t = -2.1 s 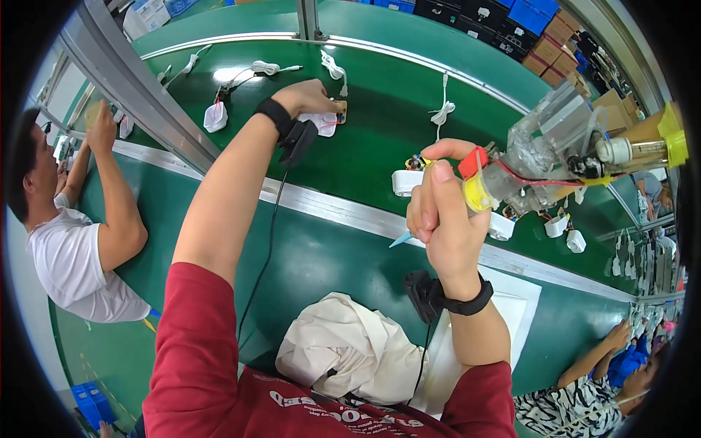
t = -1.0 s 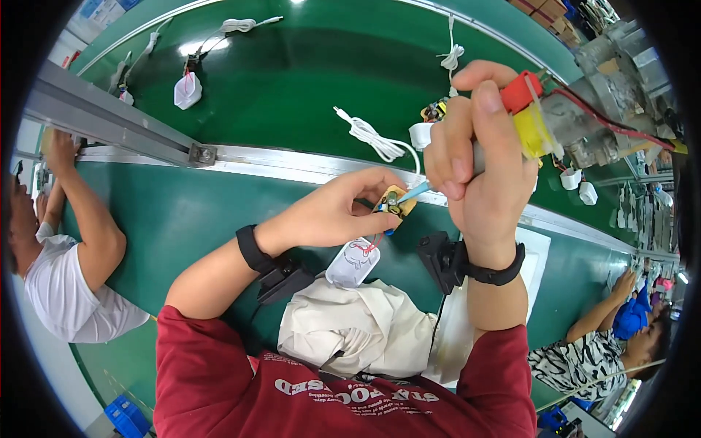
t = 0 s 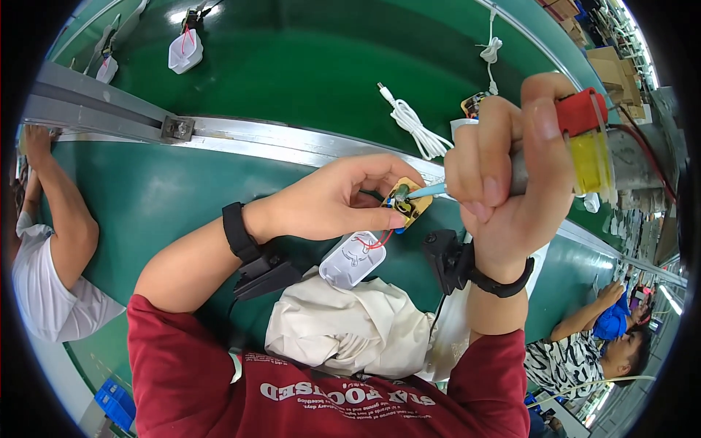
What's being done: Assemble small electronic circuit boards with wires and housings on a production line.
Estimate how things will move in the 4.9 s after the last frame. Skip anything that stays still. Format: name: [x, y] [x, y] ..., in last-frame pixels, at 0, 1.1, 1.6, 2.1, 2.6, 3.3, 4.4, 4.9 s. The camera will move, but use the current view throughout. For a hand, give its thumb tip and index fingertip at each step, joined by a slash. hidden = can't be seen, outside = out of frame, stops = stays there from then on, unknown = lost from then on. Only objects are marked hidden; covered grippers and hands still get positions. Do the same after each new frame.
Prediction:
glue dispenser with blue nozzle: [613, 162] [627, 164] [629, 160] [608, 145] [624, 140] [598, 138] [644, 141] [631, 152]
circuit board with white housing and cable: [405, 204] [399, 201] [435, 55] [444, 75] [444, 75] [444, 75] [444, 75] hidden
circuit board with white housing and cable: [191, 20] [191, 20] [191, 20] [234, 27] [325, 150] [381, 205] [380, 224] [396, 13]
left hand: [402, 221]/[424, 187] [396, 218]/[417, 184] [427, 63]/[433, 31] [250, 12]/[232, 11] [312, 136]/[330, 121] [374, 221]/[392, 185] [374, 236]/[399, 196] [380, 67]/[412, 24]
right hand: [549, 98]/[523, 101] [583, 103]/[528, 55] [570, 102]/[527, 55] [545, 89]/[508, 52] [553, 75]/[516, 40] [497, 75]/[482, 81] [561, 65]/[509, 44] [555, 81]/[508, 59]

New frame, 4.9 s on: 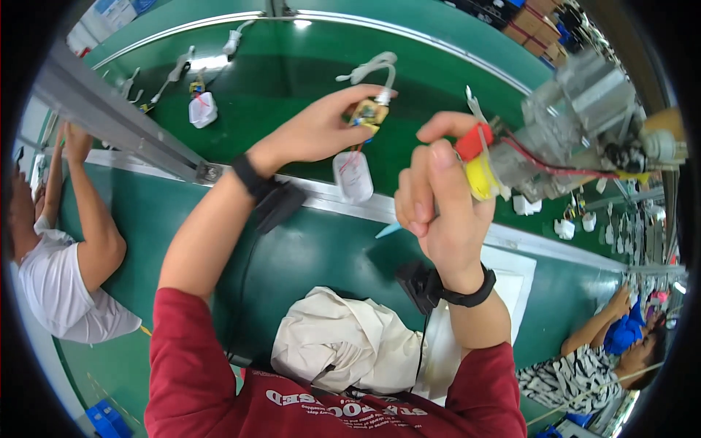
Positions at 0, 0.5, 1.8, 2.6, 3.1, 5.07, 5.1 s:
glue dispenser with blue nozzle: [515, 164] [463, 145] [475, 130] [432, 127] [446, 107] [321, 93] [328, 93]
circuit board with white housing and cable: [369, 114] hidden [320, 139] [320, 139] [320, 139] hidden hidden
circuit board with white housing and cable: [197, 88] hidden [267, 193] [277, 189] [266, 193] [243, 177] [244, 178]
left hand: [370, 136]/[393, 101] [253, 64]/[241, 56] [297, 173]/[314, 169] [298, 211]/[313, 187] [297, 208]/[314, 187] [286, 218]/[306, 199] [286, 218]/[306, 199]
right hand: [444, 142]/[427, 133] [389, 150]/[386, 141] [398, 122]/[380, 121] [347, 119]/[344, 116] [359, 102]/[348, 102] [300, 94]/[294, 113] [307, 91]/[298, 111]

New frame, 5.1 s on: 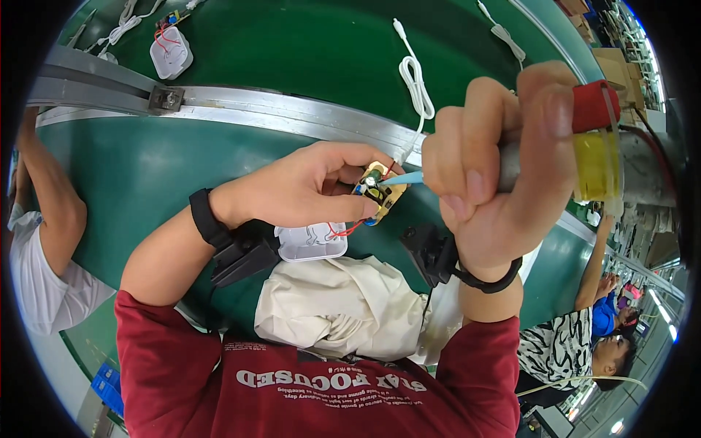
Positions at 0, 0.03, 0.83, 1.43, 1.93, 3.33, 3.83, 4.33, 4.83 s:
glue dispenser with blue nozzle: [630, 166] [630, 168] [620, 157] [657, 171] [635, 167] [623, 187] [619, 179] [629, 161] [547, 103]
circuit board with white housing and cable: [379, 191] [380, 191] [373, 194] [363, 170] [461, 105] stops
circuit board with white housing and cable: [168, 22] [168, 22] [168, 22] [168, 22] [245, 50] [373, 182] [373, 183] [374, 184] [290, 136]
left hand: [377, 209]/[403, 180] [377, 209]/[403, 181] [372, 216]/[394, 185] [368, 188]/[396, 152] outside [361, 212]/[380, 176] [359, 213]/[377, 179] [367, 209]/[384, 176] [321, 168]/[350, 125]
right hand: [571, 101]/[515, 102] [574, 99]/[520, 101] [566, 95]/[507, 98] [616, 100]/[543, 46] [569, 90]/[514, 55] [536, 96]/[497, 102] [532, 88]/[498, 112] [553, 82]/[508, 81] [482, 65]/[463, 43]

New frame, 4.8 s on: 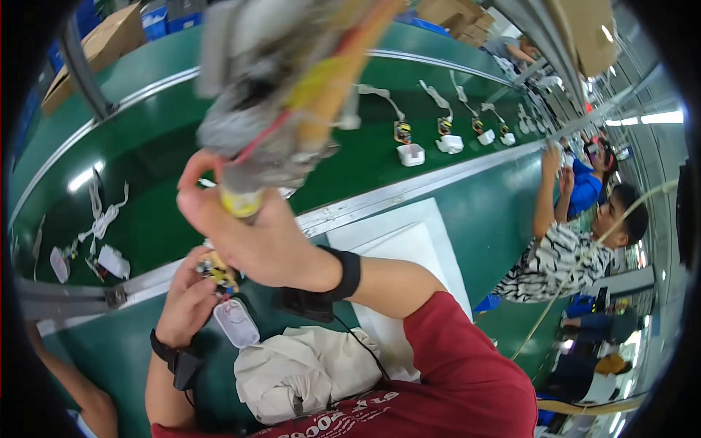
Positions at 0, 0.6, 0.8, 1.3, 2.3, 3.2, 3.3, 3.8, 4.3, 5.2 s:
glue dispenser with blue nozzle: [254, 159] [179, 184] [179, 172] [231, 159] [182, 181] [148, 208] [140, 209] [124, 209] [117, 236] [93, 252]
circuit board with white housing and cable: [219, 274] [240, 159] stops
circuit board with white housing and cable: [99, 266] [99, 266] [99, 266] [99, 266] [99, 266] [112, 275] [105, 279] [93, 302] [175, 309] [153, 313]
circuit board with white housing and cable: [71, 252] [71, 252] [71, 252] [71, 252] [61, 270] [76, 257] stops
left hand: [216, 282]/[221, 247] [175, 185]/[167, 154] [126, 205]/[115, 185] [122, 230]/[116, 203] [108, 197]/[112, 180] [122, 261]/[111, 265] [115, 255]/[113, 256] [101, 277]/[118, 262] [191, 313]/[193, 285] [170, 316]/[176, 291]
right hand: [193, 194]/[191, 185] [154, 214]/[151, 192] [155, 215]/[151, 195] [170, 197]/[171, 199] [144, 214]/[144, 216] [121, 236]/[124, 238] [115, 236]/[118, 238] [106, 228]/[109, 231] [107, 240]/[112, 243] [95, 258]/[107, 259]

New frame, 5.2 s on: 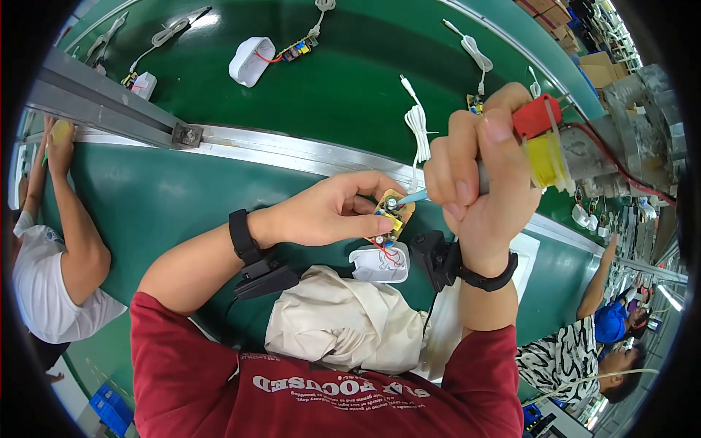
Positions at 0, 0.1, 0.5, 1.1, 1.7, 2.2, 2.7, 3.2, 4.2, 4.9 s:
glue dispenser with blue nozzle: [586, 151] [581, 151] [606, 157] [602, 165] [600, 163] [598, 156] [573, 147] [578, 156] [587, 175] [569, 160]
circuit board with white housing and cable: [391, 217] [388, 218] [388, 216] [429, 98] [429, 98] [429, 98] [429, 98] [429, 98] hidden hidden
circuit board with white housing and cable: [297, 49] [297, 49] [297, 49] [348, 52] [349, 155] [394, 210] [369, 207] [375, 222] [369, 117] [376, 97]
circuit board with white housing and cable: [130, 81] [130, 81] [130, 81] [130, 81] [130, 81] [130, 81] [130, 81] [130, 81] [130, 81] [162, 103]
left hand: [390, 228]/[408, 201] [387, 228]/[405, 200] [383, 233]/[402, 203] [367, 64]/[373, 33] [340, 140]/[347, 142] [387, 216]/[396, 185] [371, 224]/[387, 180] [370, 229]/[390, 185] [381, 120]/[396, 75] [185, 90]/[166, 85]
right hand: [491, 110]/[489, 128] [481, 112]/[488, 125] [542, 103]/[501, 76] [551, 121]/[515, 97] [541, 113]/[501, 90] [537, 100]/[499, 88] [492, 93]/[472, 102] unknown

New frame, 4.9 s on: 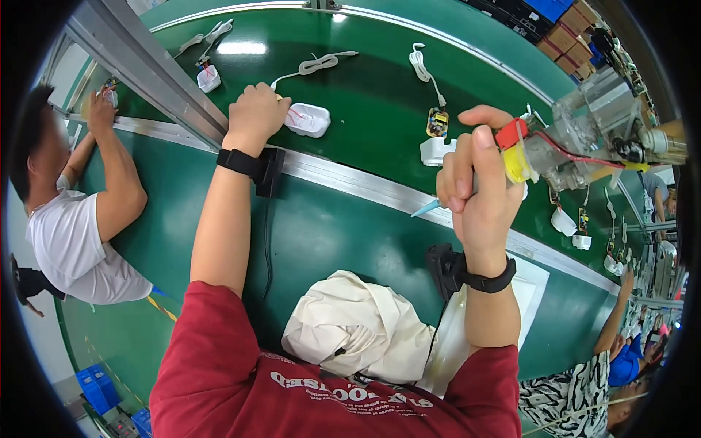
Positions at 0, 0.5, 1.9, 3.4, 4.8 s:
glue dispenser with blue nozzle: [550, 153] [553, 150] [549, 144] [530, 138] [522, 135]
circuit board with white housing and cable: [274, 107] [326, 112] [427, 203] [405, 110] [405, 110]
circuit board with white housing and cable: [204, 64] [204, 64] [204, 64] [204, 64] [347, 181]
left hand: [279, 109]/[263, 100] [311, 96]/[323, 99] [421, 229]/[433, 211] [398, 98]/[392, 76] [349, 166]/[359, 168]
right hand: [487, 130]/[464, 116] [494, 126]/[474, 113] [495, 126]/[489, 135] [473, 115]/[454, 107] [466, 115]/[451, 114]

